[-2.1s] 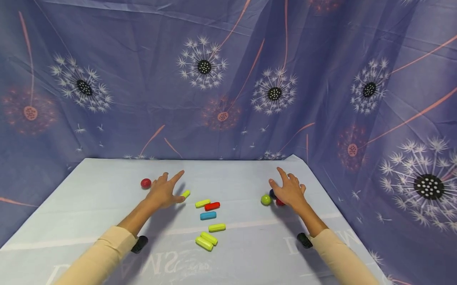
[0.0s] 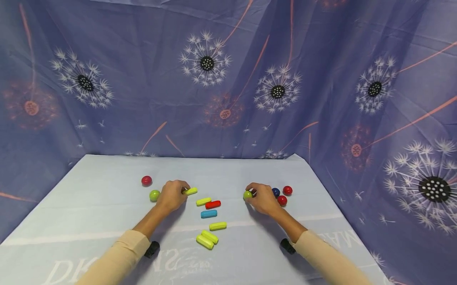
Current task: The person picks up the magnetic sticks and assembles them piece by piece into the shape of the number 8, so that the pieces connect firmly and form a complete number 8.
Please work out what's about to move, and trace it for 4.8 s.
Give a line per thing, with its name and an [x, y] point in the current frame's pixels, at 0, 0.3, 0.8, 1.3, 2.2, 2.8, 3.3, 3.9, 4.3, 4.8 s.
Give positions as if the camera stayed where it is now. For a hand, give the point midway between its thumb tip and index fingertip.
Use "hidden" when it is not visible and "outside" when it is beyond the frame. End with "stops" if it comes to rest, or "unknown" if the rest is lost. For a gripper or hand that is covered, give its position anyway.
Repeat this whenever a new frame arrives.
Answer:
yellow-green magnetic stick: [191, 191] [196, 190] [202, 188] stops
green magnetic ball: [248, 196] [233, 192] [218, 187] [214, 185] stops
green magnetic ball: [154, 196] [154, 196] [154, 196] [154, 196] [154, 196] [154, 196] [154, 195] [166, 192] [180, 189] [188, 187]
left hand: [186, 193] [191, 191] [197, 190] [198, 187] [191, 183] [160, 189] [154, 197] [165, 193] [179, 189] [188, 188]
right hand: [247, 197] [232, 192] [216, 189] [211, 186] stops

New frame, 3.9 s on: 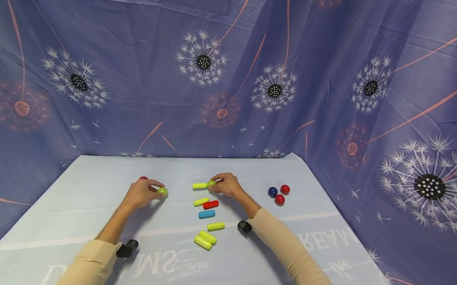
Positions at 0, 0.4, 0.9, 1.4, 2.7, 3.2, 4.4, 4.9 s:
green magnetic ball: [163, 192] [177, 189] [186, 187] stops
yellow-green magnetic stick: [201, 201] [201, 201] [201, 201] [201, 201] [201, 201] [201, 201] [197, 202] [193, 195]
left hand: [162, 194] [176, 190] [185, 188] [187, 188] [185, 185] stops
right hand: [209, 186] [209, 186] [209, 186] [209, 187] [208, 185] [202, 192] [195, 204] [191, 197]

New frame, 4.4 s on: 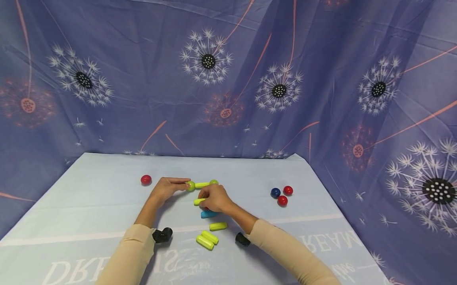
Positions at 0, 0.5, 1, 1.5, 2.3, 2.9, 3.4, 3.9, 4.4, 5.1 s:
yellow-green magnetic stick: [200, 202] [195, 195] [194, 195] stops
right hand: [198, 204] [194, 196] [192, 195] [192, 195] [188, 198] [195, 184] [191, 184] stops

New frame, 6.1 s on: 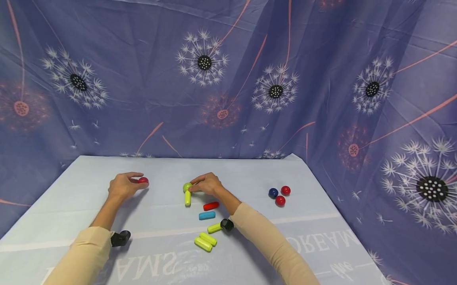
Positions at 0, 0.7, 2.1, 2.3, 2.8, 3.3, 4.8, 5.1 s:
red magnetic ball: [144, 182] [156, 186] [186, 208] stops
left hand: [142, 181] [156, 186] [187, 211] stops
right hand: [188, 187] [188, 187] [188, 187] [188, 187] [188, 187] [195, 187] [206, 208] [204, 209]

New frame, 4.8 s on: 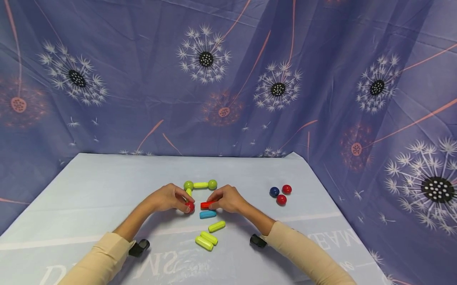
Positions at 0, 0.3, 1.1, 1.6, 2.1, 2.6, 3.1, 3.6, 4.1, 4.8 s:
right hand: [207, 207] [205, 208] [202, 210] [203, 208] [224, 199] [253, 189] [270, 185] [275, 187] [274, 190] [273, 192]

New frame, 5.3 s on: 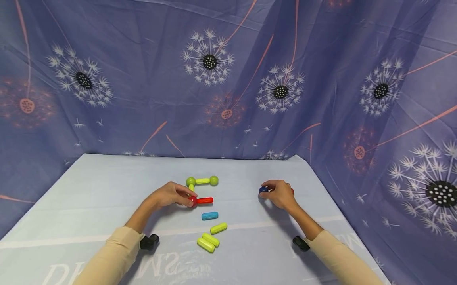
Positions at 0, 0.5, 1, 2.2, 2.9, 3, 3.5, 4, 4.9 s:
dark blue magnetic ball: [264, 192] [235, 196] [223, 200] [218, 199] stops
right hand: [262, 192] [234, 197] [221, 201] [215, 201] [216, 199] [217, 198] [211, 208] [208, 217] [207, 220]

